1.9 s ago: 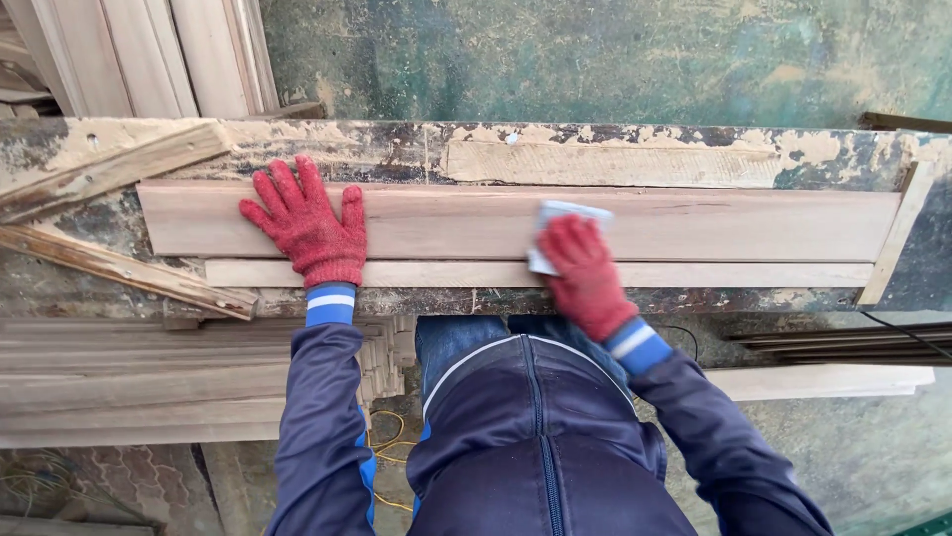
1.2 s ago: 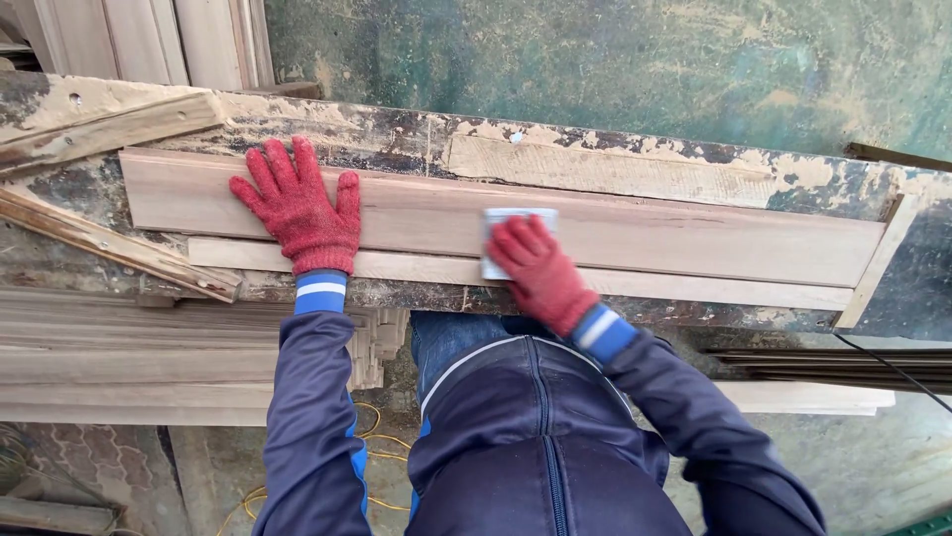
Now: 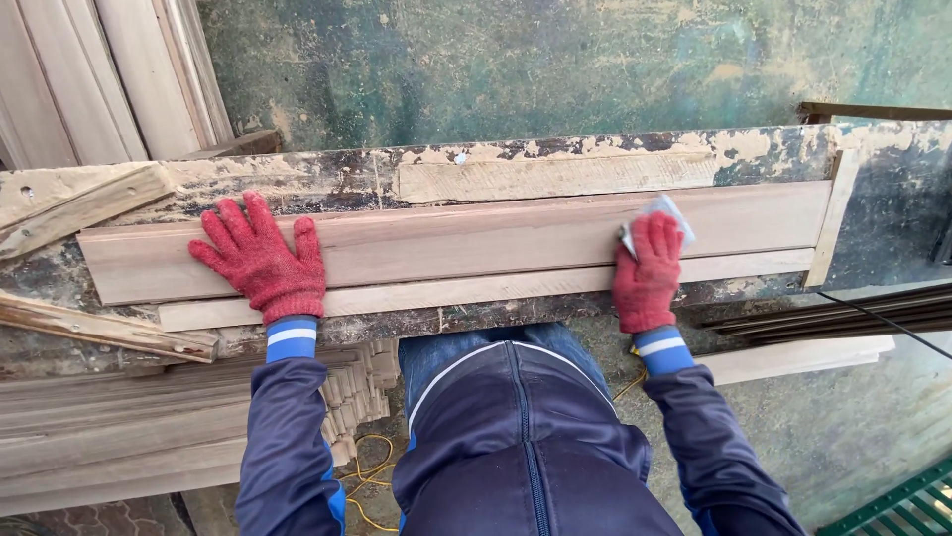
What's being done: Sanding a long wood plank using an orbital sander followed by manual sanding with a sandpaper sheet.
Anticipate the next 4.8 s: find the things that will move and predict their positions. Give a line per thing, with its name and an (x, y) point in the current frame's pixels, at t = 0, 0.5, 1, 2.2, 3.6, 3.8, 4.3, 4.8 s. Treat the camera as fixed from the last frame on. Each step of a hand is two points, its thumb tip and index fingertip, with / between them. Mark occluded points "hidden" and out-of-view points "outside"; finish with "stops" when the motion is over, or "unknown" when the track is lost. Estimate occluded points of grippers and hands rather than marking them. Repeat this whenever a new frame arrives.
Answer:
long wood plank: (461, 241) (466, 234) (465, 229) (515, 224) (511, 229) (510, 225) (504, 229) (415, 228)
folded sandpaper sheet: (657, 228) (639, 209) (543, 231) (685, 230) (748, 229) (659, 226) (700, 233) (694, 230)
left hand: (310, 220)/(253, 196) (312, 212)/(255, 187) (317, 219)/(264, 194) (589, 188)/(559, 149) (588, 187)/(555, 151) (587, 187)/(552, 149) (586, 191)/(550, 157) (296, 274)/(250, 267)
right hand: (606, 249)/(617, 220) (600, 231)/(605, 203) (543, 265)/(530, 230) (676, 267)/(676, 232) (719, 263)/(721, 231) (654, 263)/(650, 224) (677, 268)/(675, 234) (670, 269)/(666, 236)

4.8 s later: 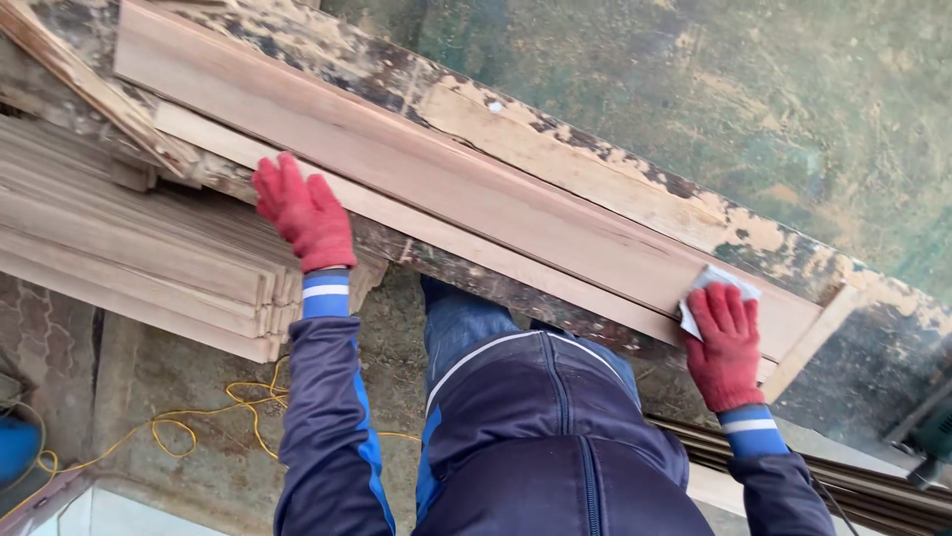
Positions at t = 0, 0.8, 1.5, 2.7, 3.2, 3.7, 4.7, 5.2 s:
long wood plank: (454, 186) (437, 193) (490, 218) (560, 278) (563, 265) (538, 258) (407, 246) (388, 247)
folded sandpaper sheet: (717, 301) (339, 142) (592, 238) (786, 337) (864, 327) (754, 308) (345, 243) (175, 206)
left hand: (328, 178)/(291, 152) (169, 67)/(126, 54) (132, 102)/(140, 99) (489, 222)/(465, 172) (476, 203)/(445, 170) (455, 198)/(424, 161) (146, 161)/(138, 154) (152, 187)/(154, 182)
right hand: (677, 328)/(687, 295) (307, 182)/(317, 138) (549, 248)/(573, 223) (724, 320)/(765, 310) (802, 310)/(836, 295) (695, 330)/(731, 300) (324, 279)/(340, 239) (159, 248)/(165, 206)

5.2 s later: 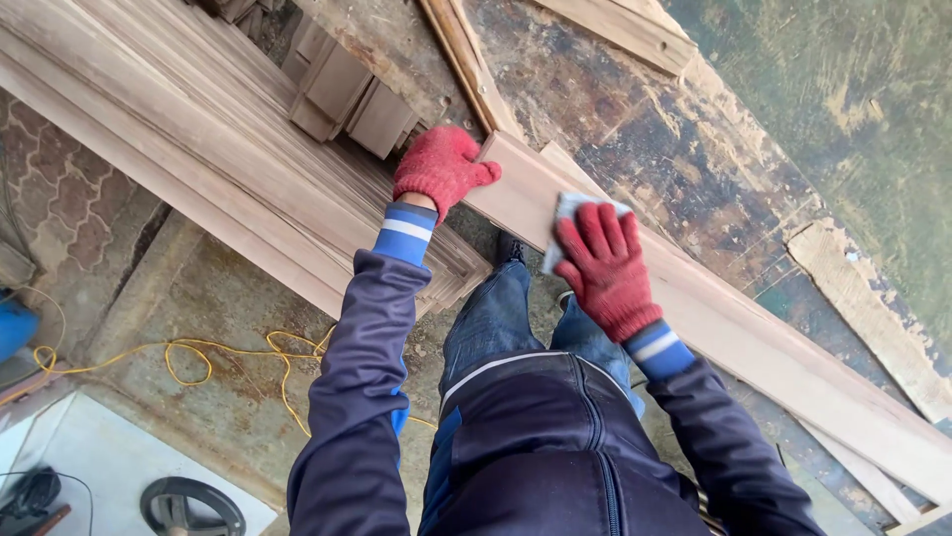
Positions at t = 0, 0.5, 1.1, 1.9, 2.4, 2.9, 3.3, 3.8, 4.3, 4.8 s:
long wood plank: (721, 325) (709, 300) (711, 291) (727, 305) (743, 322) (768, 342) (742, 325) stops
folded sandpaper sheet: (585, 231) (523, 171) (515, 160) (690, 274) (653, 260) (751, 327) (680, 280) (538, 197) (538, 180) (518, 174)
left hand: (494, 168)/(473, 153) (490, 149)/(476, 147) (475, 149)/(481, 149) (483, 145)/(480, 146) (477, 146)/(470, 144) (522, 162)/(512, 121) (494, 156)/(467, 126) (476, 160)/(477, 144) (478, 169)/(465, 147) (470, 166)/(465, 145)
right hand: (544, 267)/(557, 221) (479, 213)/(498, 168) (473, 206)/(495, 156) (615, 296)/(654, 257) (601, 290)/(623, 249) (689, 344)/(722, 312) (634, 315)/(650, 270) (499, 234)/(511, 186) (492, 219)/(538, 156) (492, 227)/(539, 148)

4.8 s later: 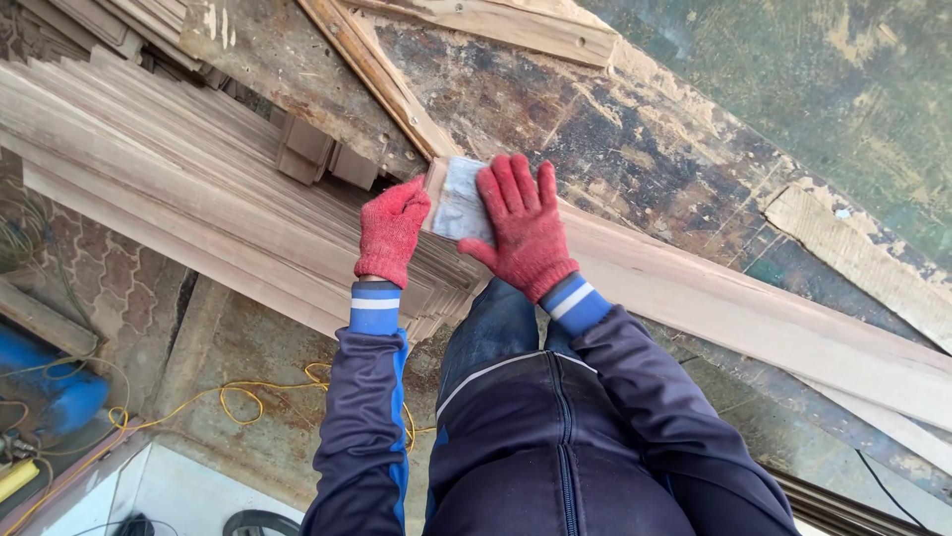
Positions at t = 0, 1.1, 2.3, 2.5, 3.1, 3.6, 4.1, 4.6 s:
long wood plank: (714, 305) (717, 304) (755, 329) (757, 326) (738, 311) (730, 317) (730, 314) (741, 319)
folded sandpaper sheet: (466, 199) (581, 228) (737, 299) (826, 324) (829, 346) (779, 338) (680, 303) (670, 299)
left hand: (428, 198)/(421, 179) (420, 187)/(415, 171) (608, 216)/(589, 171) (608, 215)/(589, 170) (607, 204)/(593, 162) (609, 210)/(603, 170) (604, 210)/(597, 168) (609, 215)/(604, 173)
right hand: (451, 253)/(481, 172) (590, 259)/(579, 213) (741, 330)/(745, 285) (805, 350)/(817, 310) (808, 371)/(829, 329) (746, 363)/(771, 321) (654, 332)/(671, 291) (649, 343)/(666, 288)

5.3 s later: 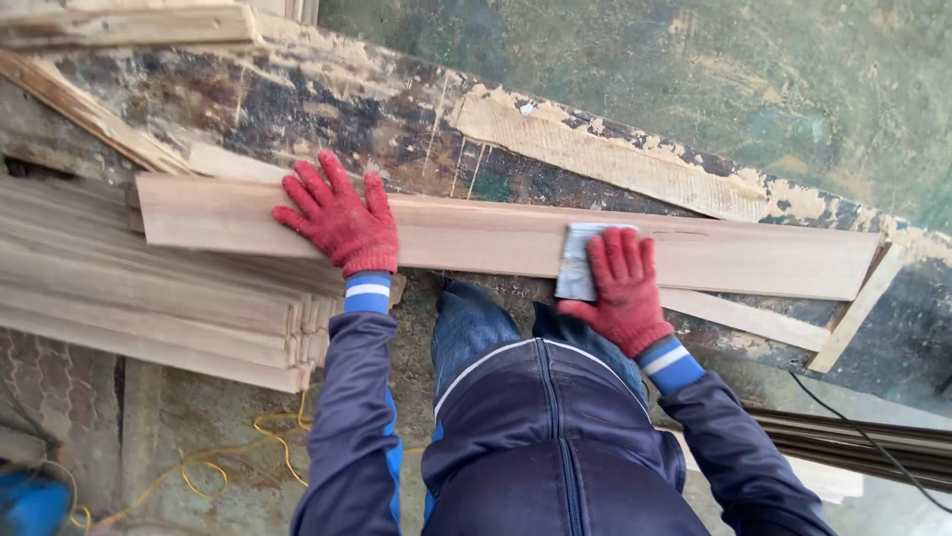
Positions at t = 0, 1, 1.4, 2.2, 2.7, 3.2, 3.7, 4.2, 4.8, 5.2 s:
long wood plank: (503, 238) (487, 231) (474, 235) (474, 229) (483, 232) (527, 248) (532, 249) (513, 255) (480, 241) (472, 254)
folded sandpaper sheet: (592, 261) (457, 202) (404, 195) (544, 210) (533, 207) (667, 233) (625, 233) (609, 236) (681, 265) (614, 269)
left hand: (380, 178)/(328, 158) (381, 175)/(334, 151) (378, 178)/(336, 148) (370, 170)/(331, 142) (359, 171)/(325, 144) (538, 198)/(521, 202) (546, 207)/(529, 199) (543, 208)/(527, 173) (531, 204)/(521, 163) (501, 228)/(498, 179)
right hand: (553, 315)/(587, 245) (477, 216)/(453, 203) (433, 206)/(413, 200) (563, 222)/(542, 213) (557, 226)/(541, 209) (670, 261)/(664, 235) (636, 253)/(626, 234) (625, 257)/(612, 237) (646, 331)/(659, 260) (600, 306)/(593, 264)

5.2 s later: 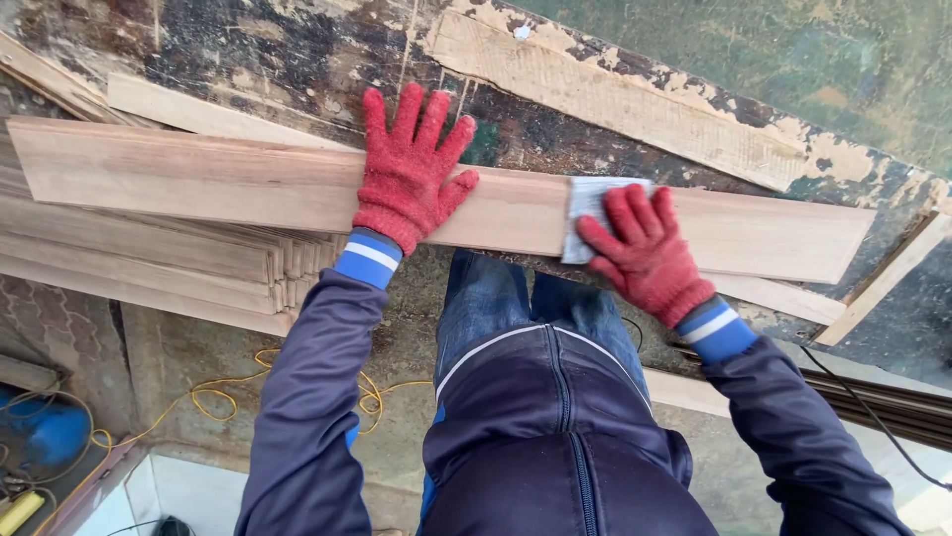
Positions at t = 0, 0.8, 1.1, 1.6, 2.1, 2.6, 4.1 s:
long wood plank: (443, 205) (474, 201) (482, 209) (619, 239) (639, 240) (636, 239) (613, 237)
folded sandpaper sheet: (602, 219) (704, 235) (691, 222) (783, 255) (765, 217) (727, 212) (879, 227)
left hand: (475, 174)/(470, 116) (488, 166)/(486, 117) (588, 275)/(621, 182) (665, 277)/(738, 208) (695, 196)/(671, 141) (685, 192)/(666, 142) (671, 188)/(655, 142)
right hand: (586, 260)/(579, 214) (648, 285)/(686, 224) (682, 269)/(685, 222) (762, 296)/(782, 253) (755, 248)/(758, 218) (737, 237)/(726, 222) (884, 251)/(871, 238)

